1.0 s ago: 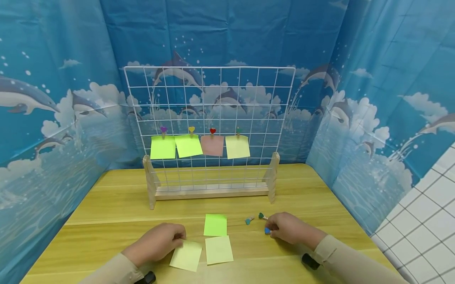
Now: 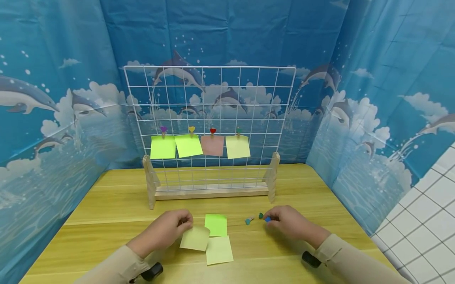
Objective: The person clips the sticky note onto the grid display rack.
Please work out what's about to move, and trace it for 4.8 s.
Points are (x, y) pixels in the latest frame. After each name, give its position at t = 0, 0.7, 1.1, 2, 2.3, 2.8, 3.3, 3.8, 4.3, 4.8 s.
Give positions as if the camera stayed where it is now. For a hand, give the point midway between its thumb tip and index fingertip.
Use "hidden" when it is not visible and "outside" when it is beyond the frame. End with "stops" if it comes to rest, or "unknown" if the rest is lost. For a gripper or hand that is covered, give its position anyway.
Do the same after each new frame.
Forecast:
pale yellow sticky note: (195, 238) (206, 219) (210, 210) (228, 188) (234, 181) (244, 171) (249, 162) (255, 156) (257, 151) (259, 148)
blue heart clothespin: (269, 219) (269, 210) (269, 205) (272, 190) (274, 187) (275, 179) (275, 168) (273, 158) (271, 150) (269, 143)
left hand: (199, 226) (209, 208) (212, 200) (230, 178) (236, 172) (247, 159) (251, 149) (257, 141) (258, 136) (260, 133)
right hand: (272, 222) (272, 210) (273, 206) (279, 190) (280, 187) (283, 178) (283, 168) (281, 158) (279, 150) (277, 143)

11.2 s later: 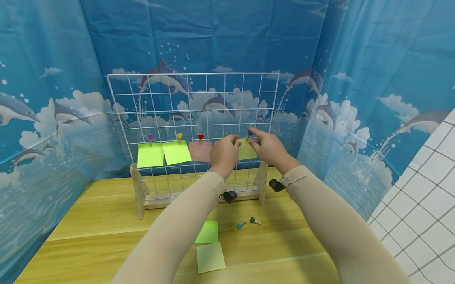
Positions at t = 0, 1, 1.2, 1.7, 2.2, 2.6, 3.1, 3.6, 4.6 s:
left hand: (247, 138) (246, 137) (245, 137) (244, 137) (239, 141) (234, 150) (227, 166) (221, 173) (211, 199)
right hand: (254, 134) (255, 134) (255, 134) (256, 134) (256, 137) (257, 146) (258, 160) (259, 168) (258, 192)

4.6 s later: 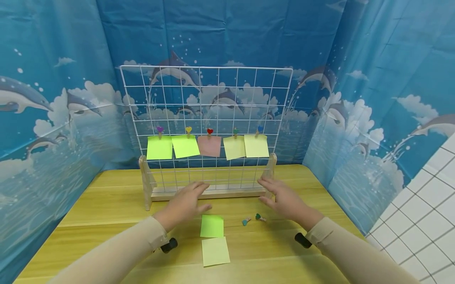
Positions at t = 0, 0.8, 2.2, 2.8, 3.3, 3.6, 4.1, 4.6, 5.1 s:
left hand: (218, 195) (215, 207) (212, 221) stops
right hand: (265, 189) (263, 203) (263, 218) stops

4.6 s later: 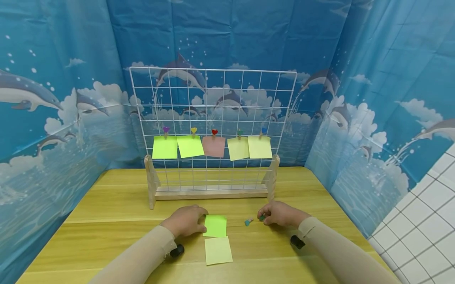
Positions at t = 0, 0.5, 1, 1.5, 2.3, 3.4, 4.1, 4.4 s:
bright green sticky note: (215, 226) (215, 225) (216, 226) (217, 227) (217, 228) (209, 209) (203, 193) (201, 188)
dark green heart clothespin: (262, 217) (262, 218) (262, 217) (262, 218) (263, 217) (255, 207) (245, 198) (239, 194)
left hand: (214, 222) (215, 222) (216, 222) (218, 222) (219, 223) (211, 202) (205, 187) (204, 181)
right hand: (268, 221) (268, 221) (268, 221) (268, 222) (270, 220) (260, 204) (252, 197) (246, 192)

